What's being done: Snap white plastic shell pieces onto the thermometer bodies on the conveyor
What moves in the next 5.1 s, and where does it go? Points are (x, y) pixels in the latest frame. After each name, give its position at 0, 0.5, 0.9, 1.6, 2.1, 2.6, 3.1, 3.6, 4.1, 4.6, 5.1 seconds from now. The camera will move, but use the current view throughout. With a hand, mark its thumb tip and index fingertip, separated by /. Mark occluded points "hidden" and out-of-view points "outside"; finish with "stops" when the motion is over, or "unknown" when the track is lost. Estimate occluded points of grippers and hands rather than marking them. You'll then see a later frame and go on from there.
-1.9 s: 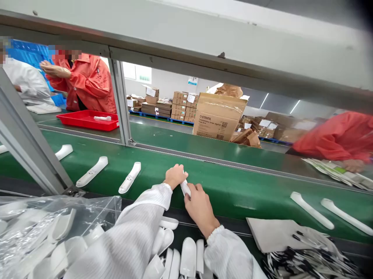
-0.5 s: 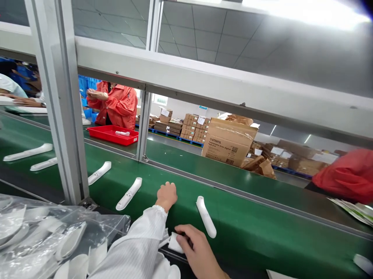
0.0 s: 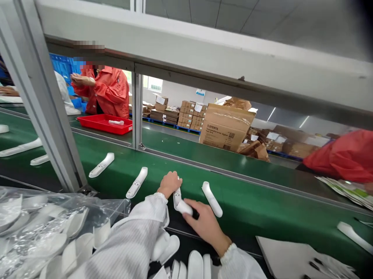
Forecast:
white thermometer body: (177, 198) (185, 200) (301, 224) stops
white thermometer body: (137, 182) (137, 182) (137, 182) (177, 198) (179, 200) (184, 199) (263, 214) stops
white thermometer body: (101, 164) (101, 164) (101, 164) (101, 164) (101, 164) (101, 164) (101, 164) (161, 190) (182, 196) (192, 198) (230, 204)
white plastic shell piece: hidden hidden hidden (191, 203) (186, 211) (187, 206) hidden hidden hidden hidden hidden
white plastic shell piece: hidden hidden hidden (175, 245) (175, 245) (175, 245) (174, 249) (187, 214) (189, 205) (195, 207) hidden
left hand: (180, 179)/(177, 179) (187, 183)/(182, 185) (186, 172)/(181, 174) (176, 179)/(172, 180) (180, 180)/(175, 180) (190, 184)/(185, 182) (178, 173)/(175, 173) (167, 176)/(164, 174) (183, 180)/(177, 180) (190, 182)/(183, 182) (189, 177)/(183, 181)
right hand: (186, 215)/(182, 202) (188, 214)/(185, 201) (179, 211)/(178, 205) (194, 201)/(191, 196) (187, 212)/(182, 202) (187, 213)/(185, 203) (178, 242)/(174, 241) (191, 206)/(185, 205) (191, 212)/(186, 199) (195, 210)/(190, 199) (193, 213)/(189, 200)

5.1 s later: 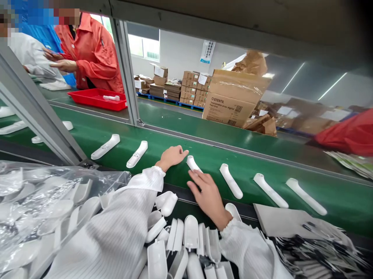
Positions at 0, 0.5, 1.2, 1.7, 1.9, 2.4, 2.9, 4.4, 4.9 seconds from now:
white thermometer body: (137, 154) (154, 159) (184, 167) (191, 171) (193, 171) (310, 197) stops
white thermometer body: (105, 146) (105, 146) (105, 146) (105, 146) (105, 146) (105, 146) (164, 163) (265, 188) (265, 188)
white plastic shell piece: (169, 204) (163, 202) (193, 180) (193, 181) (194, 179) hidden hidden hidden hidden
white plastic shell piece: hidden hidden (165, 203) (165, 203) (165, 203) (165, 203) (172, 207) hidden hidden
white plastic shell piece: hidden hidden hidden hidden hidden hidden hidden (193, 235) (190, 226)
left hand: (188, 151)/(182, 155) (157, 144)/(152, 140) (184, 153)/(178, 154) (189, 156)/(182, 157) (193, 157)/(186, 161) (174, 145)/(169, 141) (166, 149)/(161, 149) (187, 150)/(180, 150) (167, 142)/(162, 138)
right hand: (190, 183)/(187, 172) (172, 207)/(163, 204) (190, 182)/(192, 178) (194, 187)/(190, 176) (195, 184)/(191, 174) (174, 195)/(170, 182) (171, 201)/(165, 198) (189, 200)/(183, 201) (188, 213)/(180, 215)

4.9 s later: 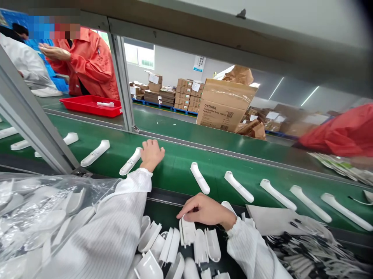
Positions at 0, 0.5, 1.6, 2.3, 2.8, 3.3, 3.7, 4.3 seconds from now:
white thermometer body: (131, 161) (162, 169) (184, 176) (277, 195) stops
white thermometer body: (95, 153) (95, 153) (95, 153) (95, 153) (153, 175) (175, 172) (182, 175) (184, 176)
white plastic shell piece: (187, 230) (187, 186) (188, 184) hidden hidden hidden hidden hidden
white plastic shell piece: hidden hidden hidden hidden (185, 188) (190, 179) (193, 185) (188, 183)
left hand: (162, 148)/(157, 144) (163, 156)/(161, 155) (185, 160)/(180, 164) (153, 148)/(150, 143) (160, 158)/(156, 160) (173, 159)/(168, 161) (180, 159)/(173, 163) (187, 162)/(179, 166)
right hand: (184, 218)/(177, 220) (189, 185)/(184, 180) (193, 188)/(186, 180) unknown

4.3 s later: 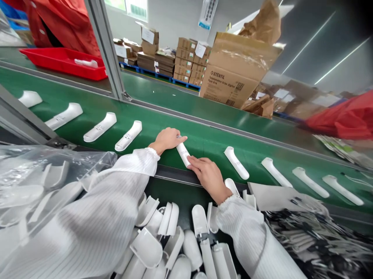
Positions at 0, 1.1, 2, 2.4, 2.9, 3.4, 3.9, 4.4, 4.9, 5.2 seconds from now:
white thermometer body: (184, 154) (305, 187) stops
white thermometer body: (128, 136) (161, 145) (186, 155) (192, 152) (219, 161) stops
white thermometer body: (100, 127) (100, 127) (100, 127) (100, 127) (165, 151) (176, 155) (184, 155) (206, 159) stops
white thermometer body: (64, 116) (64, 116) (64, 116) (64, 116) (64, 116) (64, 116) (64, 116) (161, 150) (171, 152) (173, 152)
white plastic shell piece: (213, 218) (195, 195) (190, 165) (196, 161) hidden hidden hidden hidden hidden hidden
white plastic shell piece: (200, 221) (200, 221) (200, 221) (200, 221) (191, 190) (185, 160) (186, 161) hidden hidden hidden
white plastic shell piece: (173, 219) (173, 219) (173, 219) (173, 219) (173, 219) (173, 219) (173, 219) (172, 221) (170, 216) (181, 201)
left hand: (187, 139)/(178, 143) (164, 132)/(156, 133) (186, 138)/(177, 139) (187, 132)/(177, 132) (171, 136)/(165, 136) (179, 137)/(172, 136) (185, 139)/(178, 139) (170, 128)/(161, 126) (175, 134)/(168, 135) (176, 135)/(169, 137)
right hand: (189, 168)/(185, 160) (195, 191)/(199, 187) (190, 169)/(185, 162) (198, 168)/(191, 163) (193, 185)/(182, 185) (187, 165)/(184, 159) (189, 166)/(183, 158) (179, 226)/(165, 217) (173, 232)/(174, 214) (182, 206)/(175, 198)

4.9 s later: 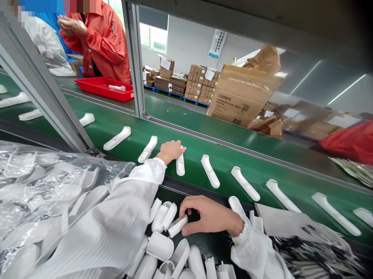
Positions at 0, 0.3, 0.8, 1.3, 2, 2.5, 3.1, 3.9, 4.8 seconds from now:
white thermometer body: (180, 164) (183, 164) (187, 166) (195, 170) (295, 192) stops
white thermometer body: (147, 149) (147, 149) (147, 149) (147, 149) (181, 167) (189, 167) (194, 169) (219, 173) (259, 175)
white thermometer body: (117, 138) (117, 138) (117, 138) (117, 138) (117, 138) (117, 138) (117, 138) (117, 138) (209, 169)
white plastic shell piece: (178, 226) (189, 212) (193, 191) (198, 179) hidden hidden hidden hidden hidden
white plastic shell piece: (170, 215) (170, 215) (170, 215) (170, 215) (177, 214) (190, 212) (196, 188) (210, 178) hidden
left hand: (185, 147)/(178, 148) (187, 149)/(180, 149) (189, 150)/(182, 150) (196, 152)/(189, 152) (189, 148)/(185, 148) (192, 150)/(186, 150) (197, 153)/(191, 152) (207, 156)/(202, 155) (209, 153)/(203, 148)
right hand: (181, 239)/(182, 222) (190, 216)/(183, 208) (194, 199)/(192, 188) (198, 182)/(195, 173) (176, 226)/(171, 215) (198, 216)/(189, 208) (201, 186)/(196, 181) (210, 184)/(210, 180) (233, 197)/(230, 191)

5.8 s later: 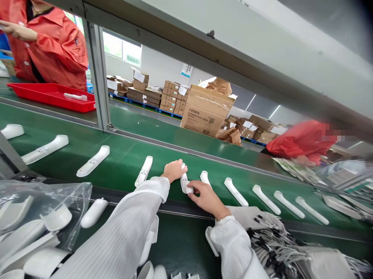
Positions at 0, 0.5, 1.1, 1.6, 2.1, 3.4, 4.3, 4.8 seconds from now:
white thermometer body: (184, 181) (186, 178) (195, 179) (202, 178) (228, 187) stops
white thermometer body: (144, 170) (144, 170) (144, 170) (163, 176) (182, 180) (194, 177) (210, 180) (210, 180)
white thermometer body: (93, 161) (93, 161) (93, 161) (93, 161) (93, 161) hidden (178, 182) (189, 180)
white plastic shell piece: (189, 188) (190, 184) (197, 186) (204, 185) hidden hidden hidden hidden
white plastic shell piece: hidden hidden hidden hidden (167, 216) (196, 187) hidden hidden
white plastic shell piece: hidden hidden hidden hidden (146, 249) (146, 249) (184, 188) (189, 188)
left hand: (185, 167)/(181, 167) (187, 166)/(184, 164) (195, 167)/(191, 165) (200, 167)/(195, 163) (191, 170)/(187, 166) (195, 162)/(191, 157) (184, 168)/(180, 166) (191, 167)/(189, 161)
right hand: (191, 194)/(186, 188) (191, 188)/(190, 180) (198, 191)/(195, 184) (205, 190)/(205, 184) (174, 206)/(168, 206) (190, 188)/(187, 179) (183, 188)/(185, 183) (192, 188)/(193, 184)

